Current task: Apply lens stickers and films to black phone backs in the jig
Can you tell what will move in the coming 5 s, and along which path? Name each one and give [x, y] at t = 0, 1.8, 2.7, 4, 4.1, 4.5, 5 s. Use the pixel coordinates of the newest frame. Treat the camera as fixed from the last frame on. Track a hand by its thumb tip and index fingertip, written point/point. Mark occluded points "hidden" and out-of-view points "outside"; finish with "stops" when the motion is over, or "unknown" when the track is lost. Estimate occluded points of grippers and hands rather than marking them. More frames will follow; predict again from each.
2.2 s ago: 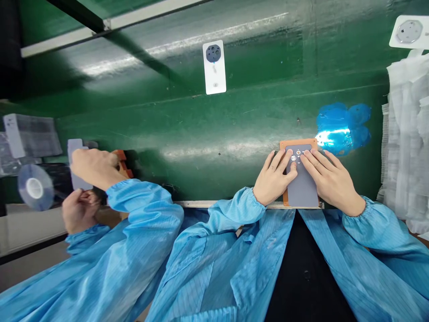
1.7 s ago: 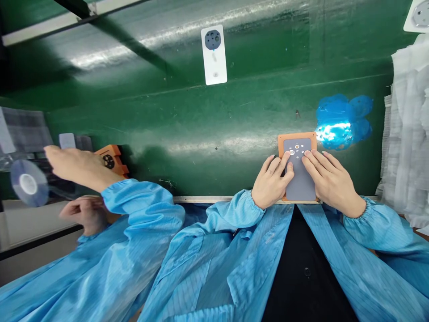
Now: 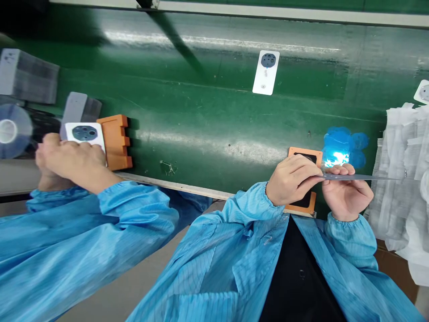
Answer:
white phone back with gray inside: [355, 177] [408, 88] stops
white phone back with gray inside: [266, 72] [318, 58] [286, 165] [283, 141] [295, 145] [294, 147] [301, 153]
round lens sticker: hidden hidden outside [306, 165] stops
left hand: [324, 177]/[320, 178] [308, 56]/[299, 56] [269, 153]/[270, 149] [273, 144]/[272, 137] [284, 149]/[286, 147] [285, 149]/[284, 150] [296, 161]/[297, 167]
right hand: [349, 177]/[339, 175] outside outside [316, 171]/[317, 174] [302, 171]/[305, 158] [297, 169]/[294, 160] [310, 157]/[305, 158]

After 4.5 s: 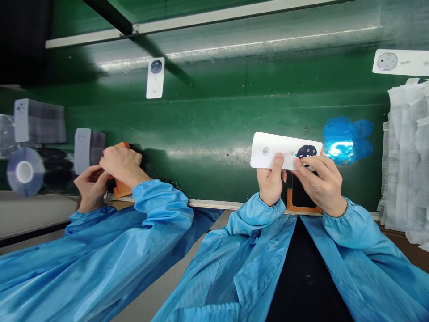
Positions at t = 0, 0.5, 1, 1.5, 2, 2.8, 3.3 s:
white phone back with gray inside: [286, 153] [291, 160] [293, 164] [289, 146] [310, 184] [306, 182] [311, 183]
left hand: [280, 153]/[282, 151] [294, 163]/[298, 168] [298, 165]/[303, 156] [283, 152]/[285, 139] [301, 190]/[317, 178] [294, 182]/[302, 173] [296, 186]/[301, 165]
right hand: [298, 170]/[292, 162] [309, 156]/[304, 158] [312, 157]/[305, 157] [333, 150]/[333, 151] [333, 181]/[325, 172] [316, 183]/[306, 163] [322, 192]/[310, 180]

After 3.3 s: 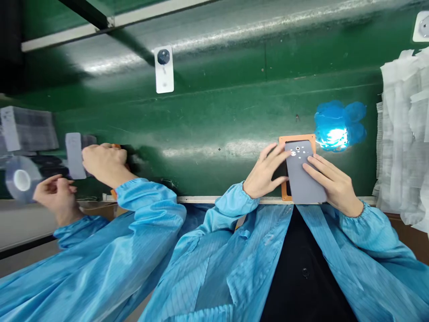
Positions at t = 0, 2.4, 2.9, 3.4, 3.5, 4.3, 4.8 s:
white phone back with gray inside: [305, 172] [403, 4] stops
white phone back with gray inside: [164, 69] hidden hidden [259, 151] [260, 152] [250, 143] [277, 141]
round lens sticker: hidden hidden outside [321, 151] [317, 150] [297, 152] [297, 152]
right hand: [315, 180]/[302, 168] outside outside [320, 150]/[314, 140] [318, 151]/[314, 141] [299, 167]/[292, 154] [288, 161]/[285, 142]

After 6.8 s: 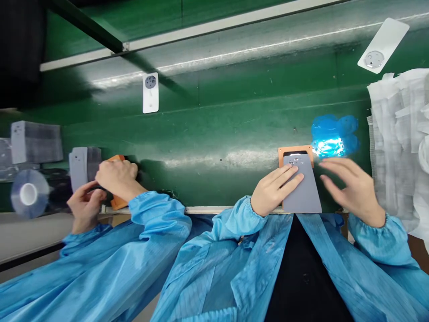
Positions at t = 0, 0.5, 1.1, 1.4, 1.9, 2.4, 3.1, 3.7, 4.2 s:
white phone back with gray inside: [300, 183] [300, 178] [300, 180] [298, 179] [297, 178] [298, 178] [298, 178] [310, 181] [343, 176]
left hand: [292, 188]/[302, 176] [288, 181]/[300, 171] [285, 173]/[292, 166] [283, 178]/[293, 167] [285, 185]/[293, 174] [284, 185]/[295, 171] [285, 190]/[293, 174] [292, 183]/[290, 160] [311, 182]/[311, 181]
right hand: [326, 173]/[321, 164] [317, 179]/[302, 172] [311, 171]/[297, 163] [308, 175]/[295, 161] [311, 184]/[297, 166] [313, 186]/[298, 167] [313, 187]/[299, 168] [317, 183]/[304, 174] [332, 180]/[332, 174]

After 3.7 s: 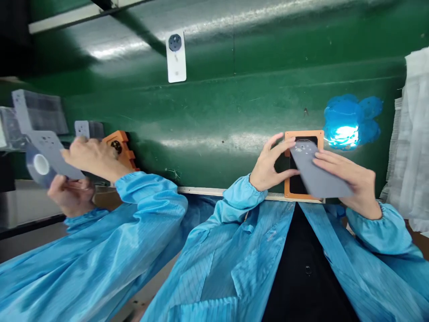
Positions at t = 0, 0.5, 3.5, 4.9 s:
white phone back with gray inside: [319, 170] [359, 169] outside outside
white phone back with gray inside: [176, 56] [176, 56] hidden [292, 146]
left hand: [297, 171]/[298, 146] [321, 172]/[322, 171] unknown
right hand: [326, 173]/[313, 162] [346, 171]/[346, 164] [409, 169]/[413, 153] [308, 144]/[309, 147]

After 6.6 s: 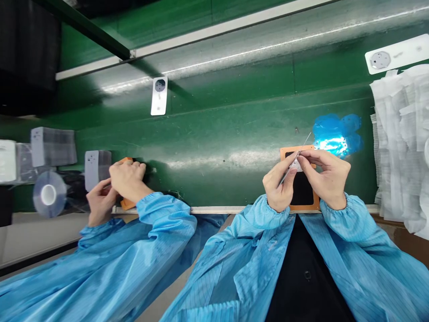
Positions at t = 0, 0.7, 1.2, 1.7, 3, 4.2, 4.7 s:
white phone back with gray inside: [293, 163] [294, 167] [302, 163] [287, 173] [301, 180] [341, 177] [340, 178]
left hand: [293, 169]/[294, 156] [296, 171]/[297, 154] [296, 168]/[300, 150] [283, 178]/[290, 162] [286, 184]/[298, 172] [330, 187]/[329, 185] [331, 187]/[328, 186]
right hand: [301, 157]/[298, 155] [304, 156]/[299, 156] [312, 151]/[308, 155] [356, 153]/[354, 156] [314, 182]/[299, 164] [339, 172]/[329, 172] [340, 173]/[343, 165]

